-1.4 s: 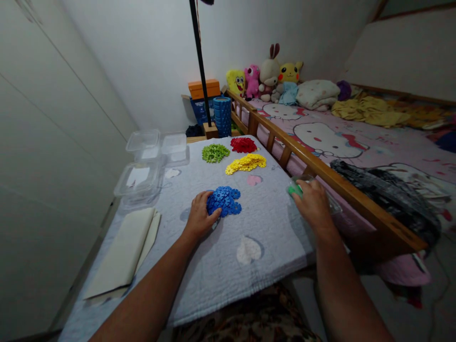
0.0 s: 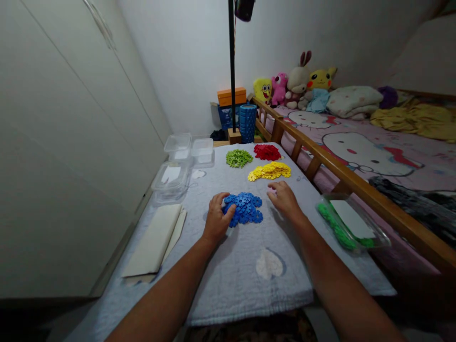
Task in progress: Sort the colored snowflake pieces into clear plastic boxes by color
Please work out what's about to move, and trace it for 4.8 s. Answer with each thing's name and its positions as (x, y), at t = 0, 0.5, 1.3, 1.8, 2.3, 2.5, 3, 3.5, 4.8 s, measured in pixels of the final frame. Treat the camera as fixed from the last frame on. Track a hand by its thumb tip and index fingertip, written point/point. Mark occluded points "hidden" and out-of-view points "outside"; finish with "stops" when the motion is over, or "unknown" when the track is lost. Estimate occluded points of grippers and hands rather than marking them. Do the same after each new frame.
clear plastic box: (172, 181) (173, 178) (199, 198) (207, 200) (211, 193) (206, 197) (187, 191) (203, 192) (216, 192)
clear lid with white label: (171, 174) (172, 172) (197, 179) (207, 175) (214, 180) (201, 175) (157, 178) (164, 182) (188, 186)
left hand: (233, 206)/(230, 196) (187, 186)/(183, 180) (206, 192)/(207, 190) (215, 193)/(216, 191) (221, 201)/(223, 201) (211, 197)/(212, 195) (174, 193)/(170, 191) (168, 192)/(164, 193) (208, 198)/(199, 191)
right hand: (269, 192)/(266, 187) (263, 196)/(260, 195) (262, 195)/(259, 195) (263, 196)/(260, 196) (261, 194)/(258, 194) (251, 191)/(247, 190) (204, 194)/(195, 186) (212, 202)/(214, 202) (241, 200)/(240, 191)

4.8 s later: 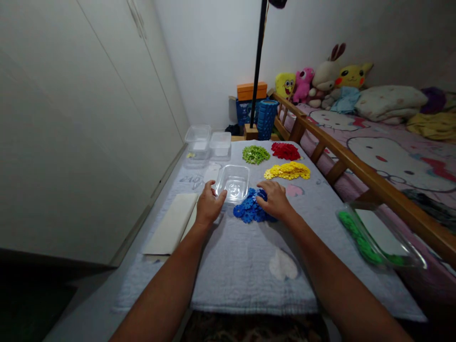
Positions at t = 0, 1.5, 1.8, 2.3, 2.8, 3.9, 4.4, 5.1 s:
clear plastic box: (232, 185) (231, 190) (231, 190) (233, 190) (237, 189) (240, 189) (238, 191) (238, 193)
pile of blue snowflake pieces: (254, 207) (269, 208) (268, 213) stops
left hand: (224, 191)/(216, 183) (207, 191)/(210, 187) (210, 197)/(214, 191) (214, 200)/(216, 195) (217, 197)/(221, 194) (228, 193)/(226, 189) (224, 192)/(221, 188) (226, 196)/(221, 190)
right hand: (257, 197)/(256, 187) (259, 223)/(251, 213) (266, 207)/(265, 195) (270, 208)/(264, 197) (269, 208)/(266, 203) (246, 191)/(245, 194) (269, 186)/(262, 183) (268, 208)/(265, 203)

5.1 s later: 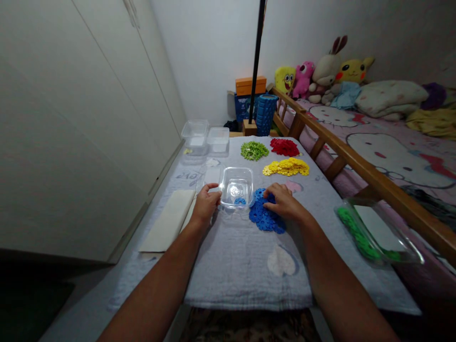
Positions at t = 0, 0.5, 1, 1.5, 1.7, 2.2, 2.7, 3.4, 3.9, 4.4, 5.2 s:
pile of blue snowflake pieces: (267, 212) (267, 212) (267, 212) (269, 210) (275, 213) (275, 218) (273, 219) (273, 219) (275, 214) (276, 206) (271, 208)
blue snowflake piece: hidden (255, 192) (234, 200) hidden hidden hidden hidden hidden hidden hidden hidden
left hand: (223, 193)/(219, 187) (226, 194)/(217, 198) (223, 192)/(215, 197) (223, 193)/(215, 197) (225, 195)/(216, 198) (225, 195)/(222, 191) stops
right hand: (266, 204)/(264, 199) (260, 189)/(260, 189) (263, 191)/(256, 185) (250, 215)/(249, 202) (257, 217)/(254, 205) (264, 208)/(260, 210) (260, 186)/(258, 190) (259, 192)/(254, 191) (259, 230)/(255, 205) (255, 224)/(255, 212) (256, 190)/(253, 189)

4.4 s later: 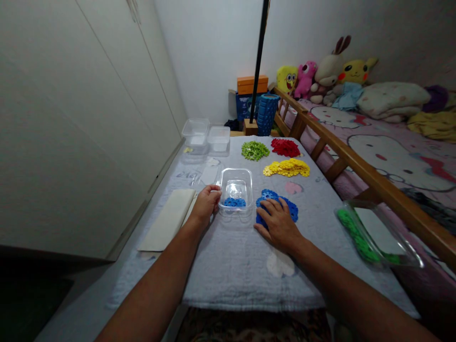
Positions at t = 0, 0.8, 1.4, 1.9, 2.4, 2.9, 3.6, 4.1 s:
blue snowflake piece: hidden (256, 191) (240, 195) (240, 195) (240, 195) (240, 195) hidden hidden
right hand: (255, 224)/(255, 212) (257, 190)/(253, 189) (263, 185)/(259, 183) (259, 204)/(255, 201) (262, 197)/(259, 198) (264, 186)/(262, 187) (262, 192)/(259, 192) (260, 198)/(258, 198)

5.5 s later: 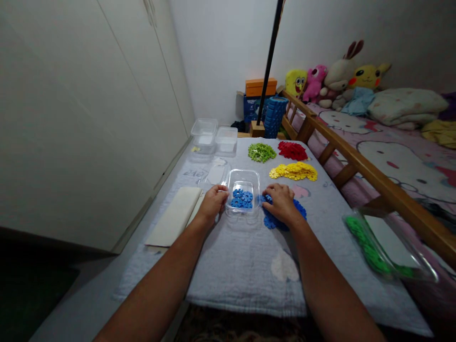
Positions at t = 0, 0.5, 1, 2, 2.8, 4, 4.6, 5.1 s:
right hand: (264, 202)/(262, 196) (269, 196)/(268, 195) (258, 187)/(256, 186) (268, 193)/(268, 194) (258, 178)/(255, 176) (253, 180)/(252, 181) (275, 191)/(275, 189) unknown

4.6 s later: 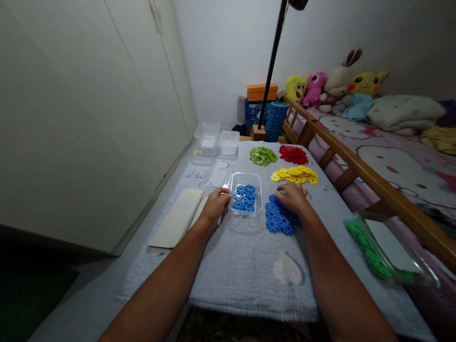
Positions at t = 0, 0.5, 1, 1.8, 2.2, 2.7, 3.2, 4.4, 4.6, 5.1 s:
blue snowflake piece: hidden hidden hidden (270, 198) (270, 194) (250, 202) hidden hidden hidden hidden

